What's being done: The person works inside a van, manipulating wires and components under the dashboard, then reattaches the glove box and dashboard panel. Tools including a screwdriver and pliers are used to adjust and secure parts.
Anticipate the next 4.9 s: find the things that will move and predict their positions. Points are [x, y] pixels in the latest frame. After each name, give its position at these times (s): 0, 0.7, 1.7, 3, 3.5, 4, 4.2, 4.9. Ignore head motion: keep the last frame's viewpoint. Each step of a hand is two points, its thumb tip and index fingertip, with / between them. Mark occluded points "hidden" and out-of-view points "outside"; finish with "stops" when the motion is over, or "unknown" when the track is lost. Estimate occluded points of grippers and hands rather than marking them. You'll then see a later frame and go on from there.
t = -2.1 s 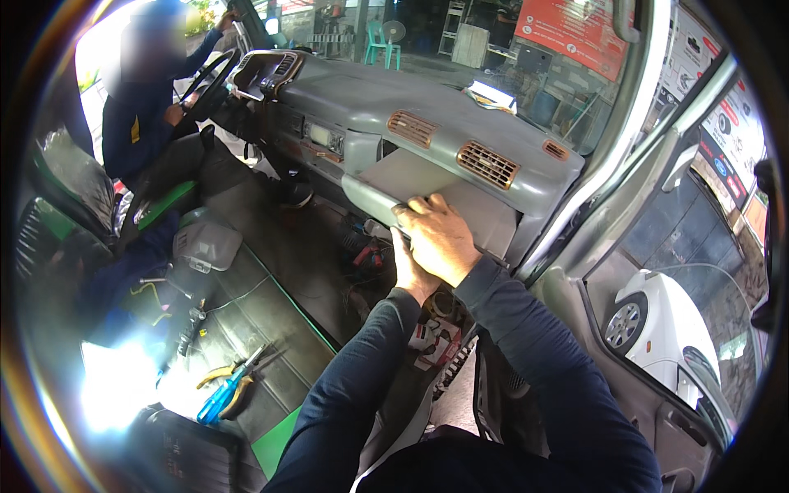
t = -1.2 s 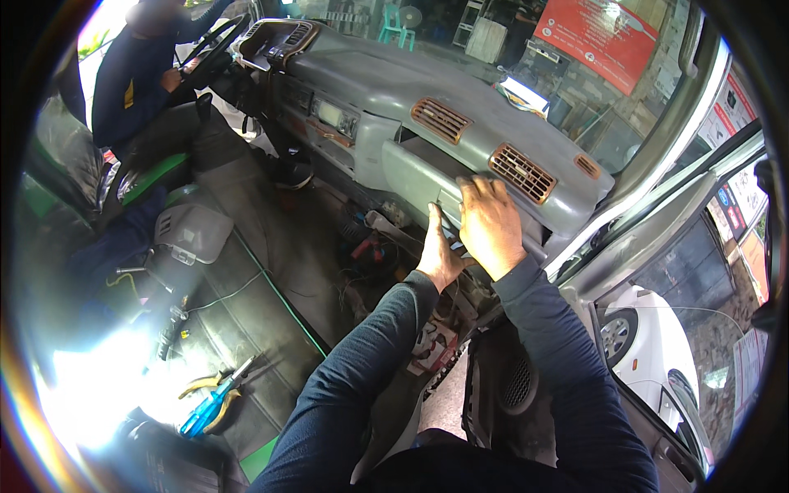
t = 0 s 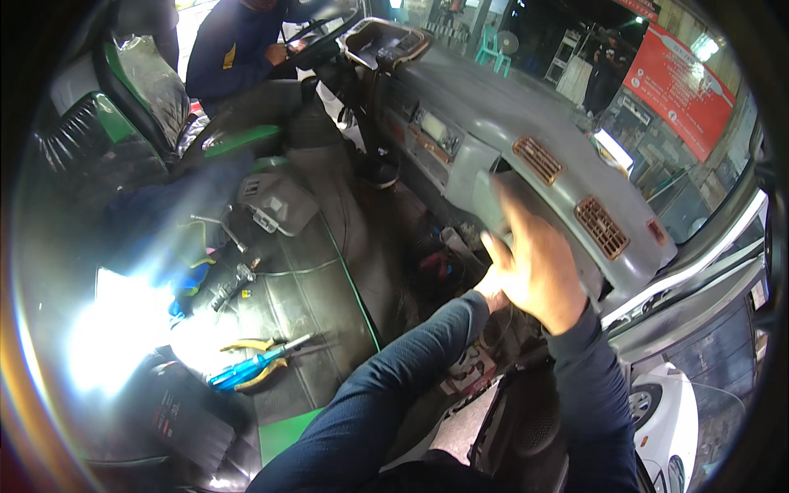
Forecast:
left hand: [515, 248]/[525, 243] [512, 237]/[513, 244] [514, 238]/[516, 245] [511, 237]/[514, 247] [509, 238]/[512, 245] [509, 238]/[509, 243] stops
right hand: [503, 237]/[510, 188] [631, 233]/[641, 220] [644, 236]/[645, 230] [447, 122]/[446, 75] [600, 177]/[606, 158] [607, 194]/[606, 192] [606, 191]/[606, 190] [606, 186]/[608, 187]

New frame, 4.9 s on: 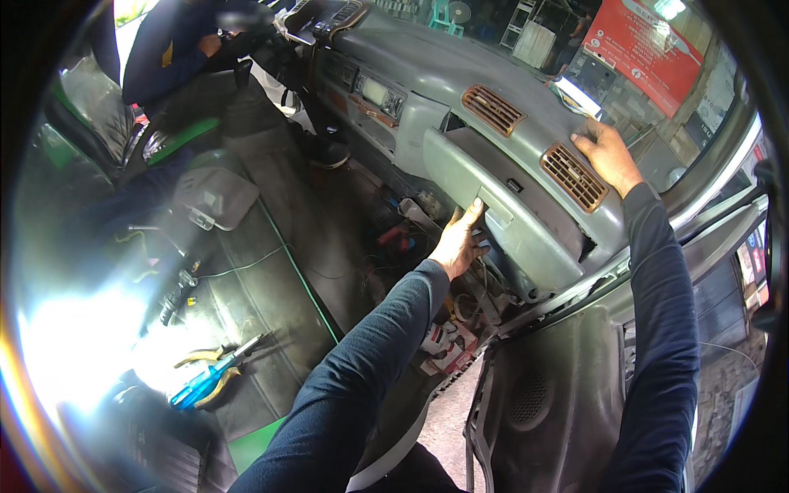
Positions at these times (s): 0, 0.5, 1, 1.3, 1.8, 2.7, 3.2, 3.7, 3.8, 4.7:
left hand: [475, 197]/[469, 204] [469, 198]/[468, 198] [480, 198]/[450, 200] [479, 200]/[447, 178] [487, 204]/[451, 172] unknown

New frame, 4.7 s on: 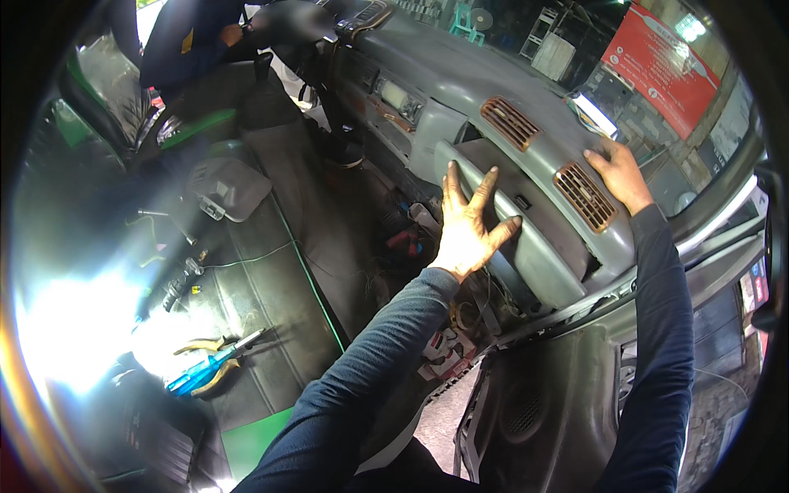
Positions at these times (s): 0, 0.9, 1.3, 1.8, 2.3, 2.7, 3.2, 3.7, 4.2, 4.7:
left hand: [520, 227]/[485, 166] [538, 236]/[475, 166] stops
right hand: [587, 151]/[595, 156] [494, 141]/[487, 134] [495, 143]/[497, 136] [494, 140]/[495, 131] [492, 137]/[493, 128] [488, 138]/[489, 129] [485, 136]/[487, 129] [515, 125]/[506, 86] [497, 128]/[464, 77] [498, 126]/[466, 77]

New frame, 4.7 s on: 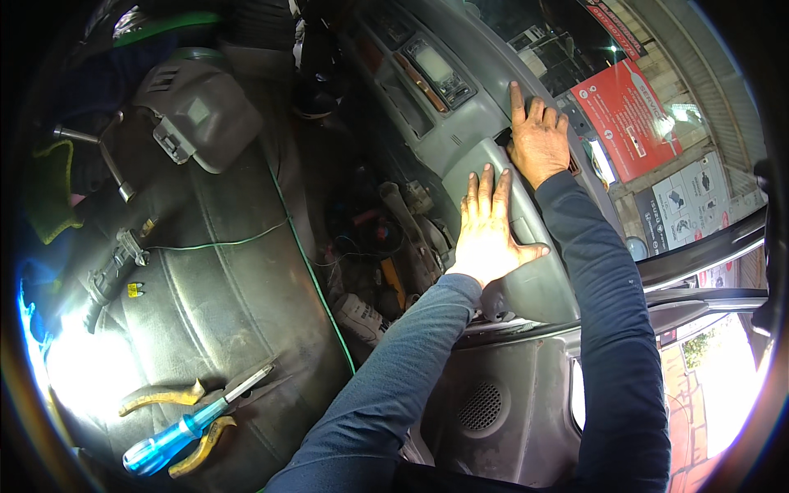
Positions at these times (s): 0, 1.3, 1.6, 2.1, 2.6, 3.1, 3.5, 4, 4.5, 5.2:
left hand: [539, 252]/[501, 170] [536, 248]/[511, 169] [536, 247]/[512, 169] [535, 249]/[511, 169] [533, 251]/[510, 171] [529, 249]/[491, 167] stops
right hand: [518, 138]/[515, 82] [578, 281]/[610, 226] [579, 278]/[611, 228] [577, 281]/[610, 228] [582, 267]/[626, 217] [551, 234]/[570, 203] [520, 142]/[517, 87] [519, 138]/[520, 82] stops

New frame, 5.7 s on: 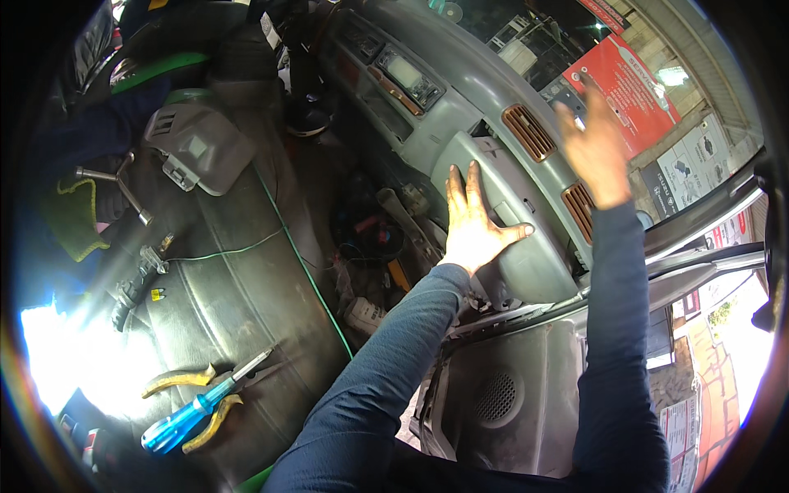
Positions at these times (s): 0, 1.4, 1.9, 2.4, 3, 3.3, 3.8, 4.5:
gray plastic glove box: [509, 214] [487, 211] [487, 214] [494, 212] [484, 218] [483, 234] [469, 242] [475, 254]
left hand: [527, 235]/[467, 162] [474, 204]/[458, 205] [480, 205]/[457, 209] [493, 200]/[472, 207] [478, 210]/[455, 211] [465, 233]/[453, 224] [431, 236]/[440, 230] [436, 231]/[430, 226]
right hand: [554, 109]/[579, 77] [592, 212]/[598, 212] [594, 214]/[599, 216] [592, 214]/[599, 215] [594, 214]/[601, 216] [601, 216]/[605, 216] [605, 213]/[607, 213] [602, 209]/[604, 210]

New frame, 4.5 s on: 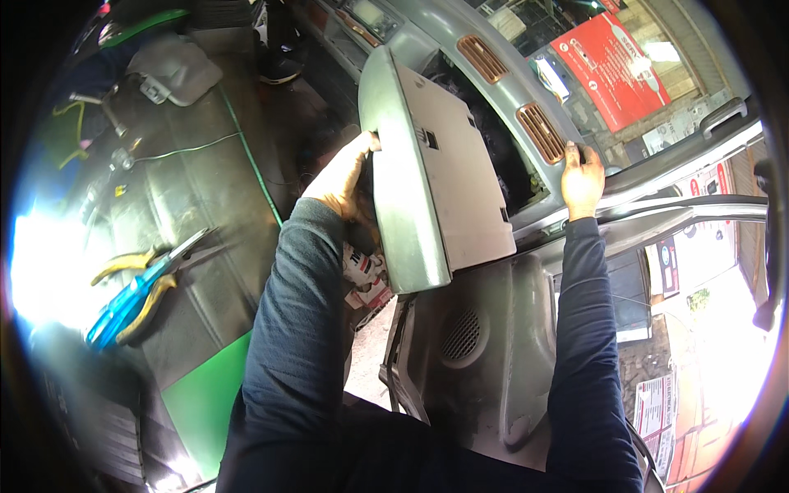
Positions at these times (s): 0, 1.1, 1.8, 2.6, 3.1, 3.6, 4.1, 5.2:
gray plastic glove box: [429, 170] [405, 151] [444, 144] [462, 148] [462, 149] [455, 143] [461, 136] [458, 137]
left hand: [384, 138]/[386, 147] [372, 140]/[380, 161] [432, 132]/[425, 144] [451, 133]/[435, 141] [451, 132]/[434, 146] [449, 123]/[426, 138] [445, 121]/[413, 135] [389, 252]/[377, 212]
right hand: [568, 142]/[572, 146] [553, 141]/[563, 146] [559, 144]/[568, 148] [564, 148]/[572, 151] [563, 148]/[572, 152] [557, 147]/[568, 148] [523, 208]/[578, 174] [513, 182]/[573, 167]

